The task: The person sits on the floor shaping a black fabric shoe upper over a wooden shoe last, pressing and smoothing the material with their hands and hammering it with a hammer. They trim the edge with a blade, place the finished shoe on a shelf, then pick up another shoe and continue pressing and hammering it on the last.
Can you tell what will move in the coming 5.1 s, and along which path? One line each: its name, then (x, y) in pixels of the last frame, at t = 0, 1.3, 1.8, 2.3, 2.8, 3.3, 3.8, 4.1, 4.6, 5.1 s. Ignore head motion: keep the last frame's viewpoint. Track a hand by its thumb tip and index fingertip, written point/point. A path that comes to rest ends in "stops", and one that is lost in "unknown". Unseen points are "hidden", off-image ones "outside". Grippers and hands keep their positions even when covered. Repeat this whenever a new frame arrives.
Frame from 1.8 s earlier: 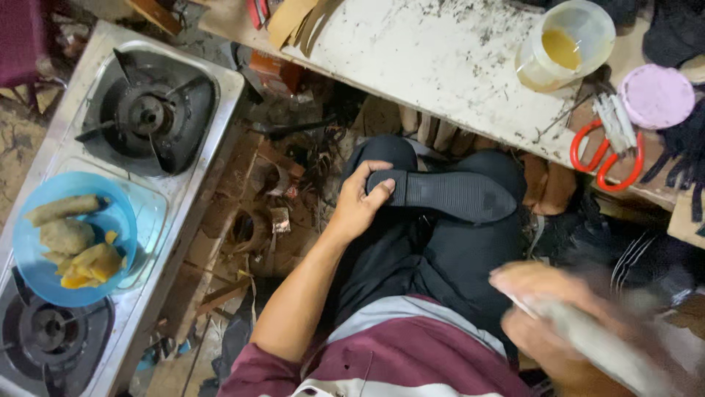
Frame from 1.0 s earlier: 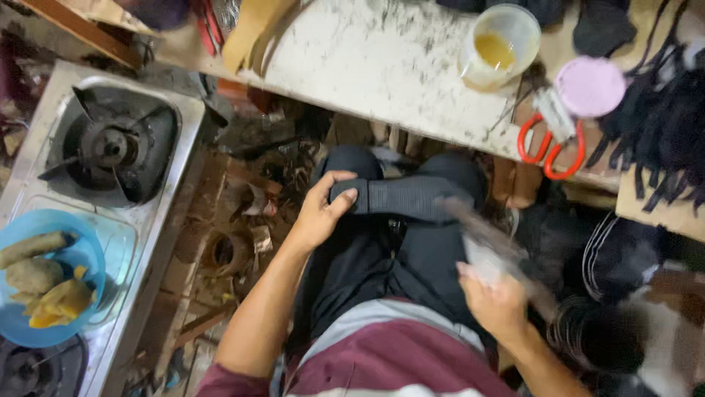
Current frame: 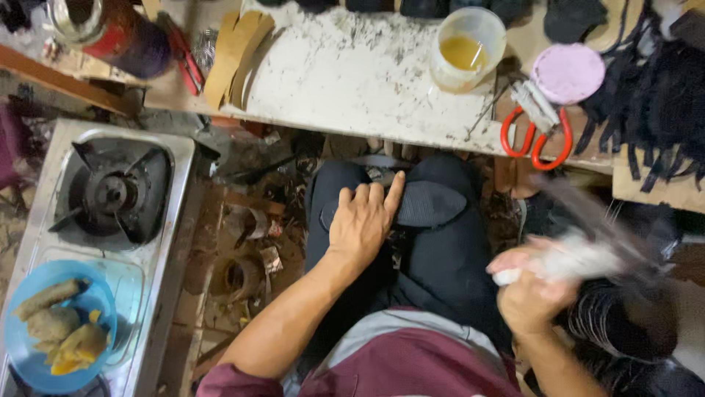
black shoe on wooden last: (399, 205) (385, 198) (397, 191) (399, 183) (398, 186) (400, 192) (396, 193) (399, 193) (393, 199) (383, 211)
hammer with white-wrapped handle: (582, 256) (385, 220) (499, 278) (385, 228) (418, 223) (515, 274) (468, 218) (474, 231) (517, 231) (525, 185)
left hand: (378, 209)/(398, 172) (368, 228)/(347, 182) (366, 219)/(345, 181) (361, 217)/(341, 181) (362, 220)/(340, 182) (362, 221)/(336, 183) (397, 217)/(395, 157) (409, 216)/(403, 165) (402, 222)/(396, 170) (392, 241)/(376, 186)
right hand: (514, 251)/(514, 241) (399, 249)/(404, 244) (439, 266)/(429, 249) (409, 254)/(412, 238) (432, 249)/(441, 239) (458, 257)/(464, 240) (472, 248)/(489, 228) (475, 257)/(490, 244) (486, 247)/(498, 234) (502, 214)/(513, 197)

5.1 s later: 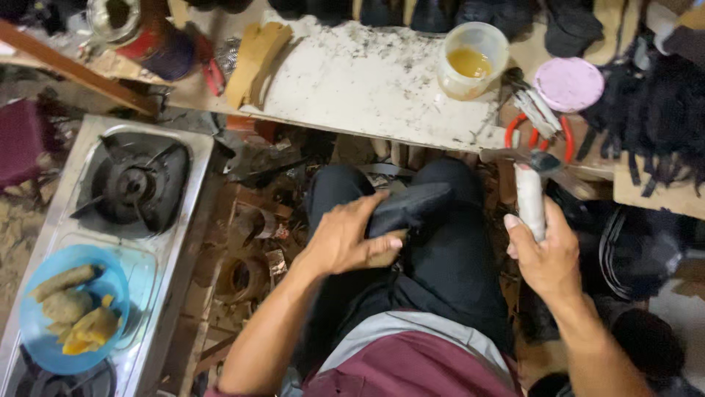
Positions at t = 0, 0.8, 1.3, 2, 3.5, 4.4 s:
black shoe on wooden last: (391, 215) (351, 258) (388, 286) (389, 265) (401, 257) (402, 258)
hammer with white-wrapped handle: (530, 193) (399, 125) stops
left hand: (398, 244)/(385, 191) (324, 252)/(360, 226) (348, 249)/(395, 252) (373, 252)/(371, 232) (406, 287)/(375, 235) (392, 283)/(401, 243)
right hand: (508, 223)/(518, 207) (410, 156)/(411, 127) (418, 252)/(412, 240) (433, 296)/(423, 276) (441, 287)/(438, 269) (445, 293)/(440, 267)

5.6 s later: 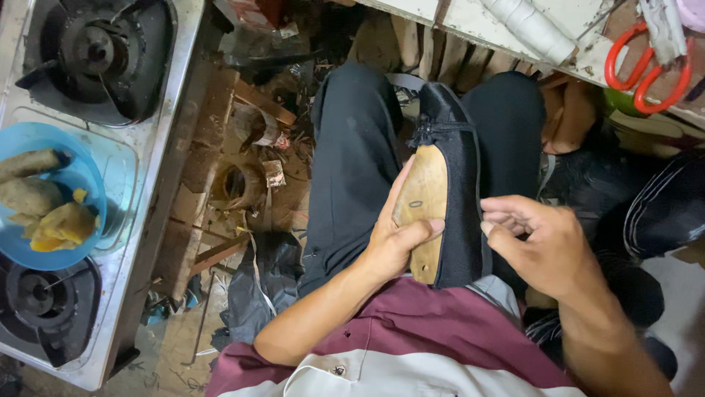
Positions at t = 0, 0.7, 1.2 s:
left hand: (434, 228)/(421, 156) (429, 229)/(444, 172) (429, 229)/(431, 158)

